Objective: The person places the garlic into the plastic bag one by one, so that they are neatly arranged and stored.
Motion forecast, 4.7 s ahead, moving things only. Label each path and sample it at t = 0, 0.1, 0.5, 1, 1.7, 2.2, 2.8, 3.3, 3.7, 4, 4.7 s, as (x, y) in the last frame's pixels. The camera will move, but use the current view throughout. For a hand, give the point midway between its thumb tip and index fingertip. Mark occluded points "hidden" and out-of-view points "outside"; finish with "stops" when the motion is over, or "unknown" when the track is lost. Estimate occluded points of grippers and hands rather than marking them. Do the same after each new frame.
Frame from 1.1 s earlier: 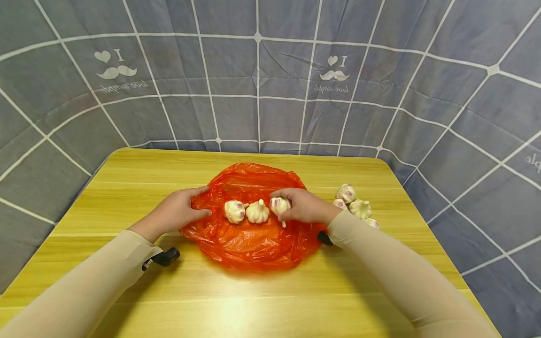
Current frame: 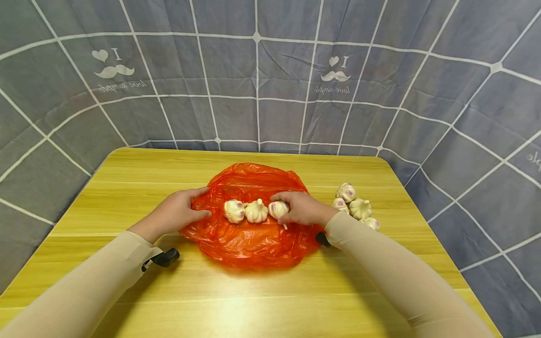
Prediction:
right hand: (271, 211) (271, 211) (270, 210) (271, 210) (271, 207) (282, 189) (314, 174) (331, 175) (335, 176) (341, 175) (346, 177)

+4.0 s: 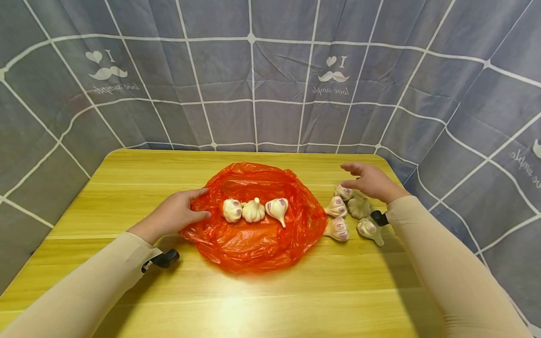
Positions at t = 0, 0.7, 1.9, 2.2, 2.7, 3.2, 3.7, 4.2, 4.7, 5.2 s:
right hand: (339, 176) (343, 177) (336, 190) stops

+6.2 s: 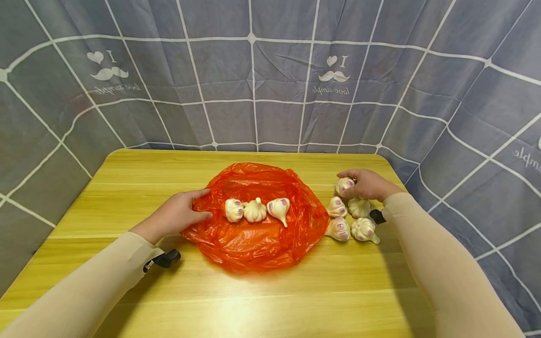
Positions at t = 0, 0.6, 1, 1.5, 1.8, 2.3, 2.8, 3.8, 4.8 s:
garlic bulb with purple streaks: (344, 187) (340, 177) (326, 176) (300, 184) (282, 193) (262, 205) (250, 214) (241, 226) (238, 231)
right hand: (337, 185) (332, 176) (318, 175) (293, 185) (273, 196) (252, 207) (239, 216) (230, 228) (227, 235)

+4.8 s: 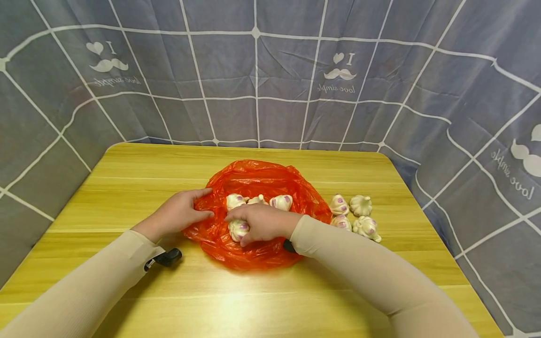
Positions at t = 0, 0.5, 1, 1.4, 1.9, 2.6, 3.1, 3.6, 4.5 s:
right hand: (228, 234) (228, 232) (232, 226) (257, 207) (306, 188) (342, 189) (348, 196) (348, 200) (349, 204)

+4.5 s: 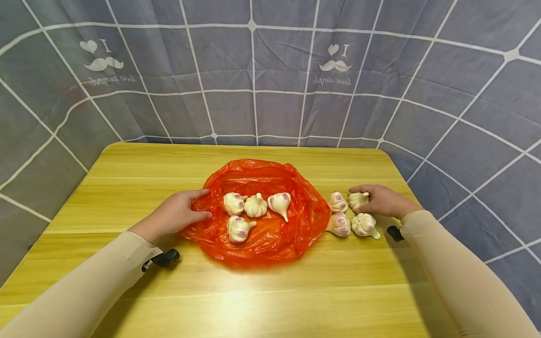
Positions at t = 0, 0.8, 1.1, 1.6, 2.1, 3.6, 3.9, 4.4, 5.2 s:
cream white garlic bulb: (358, 201) (358, 201) (358, 201) (358, 201) (358, 199) (316, 190) (302, 193) (282, 200) (266, 217)

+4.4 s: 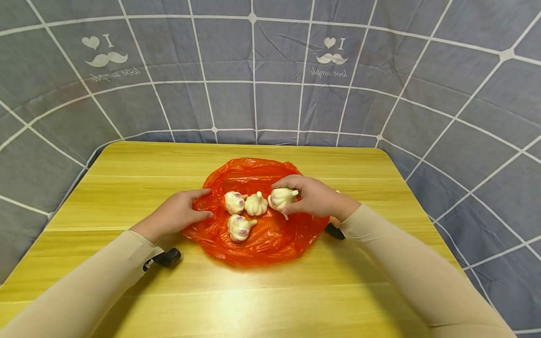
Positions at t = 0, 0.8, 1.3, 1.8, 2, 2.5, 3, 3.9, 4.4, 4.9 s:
cream white garlic bulb: (282, 198) (266, 215) (265, 219) (267, 224) stops
right hand: (274, 201) (258, 217) (257, 222) (258, 227) (259, 228) (258, 230) (257, 230) (258, 229) (260, 227) (272, 210)

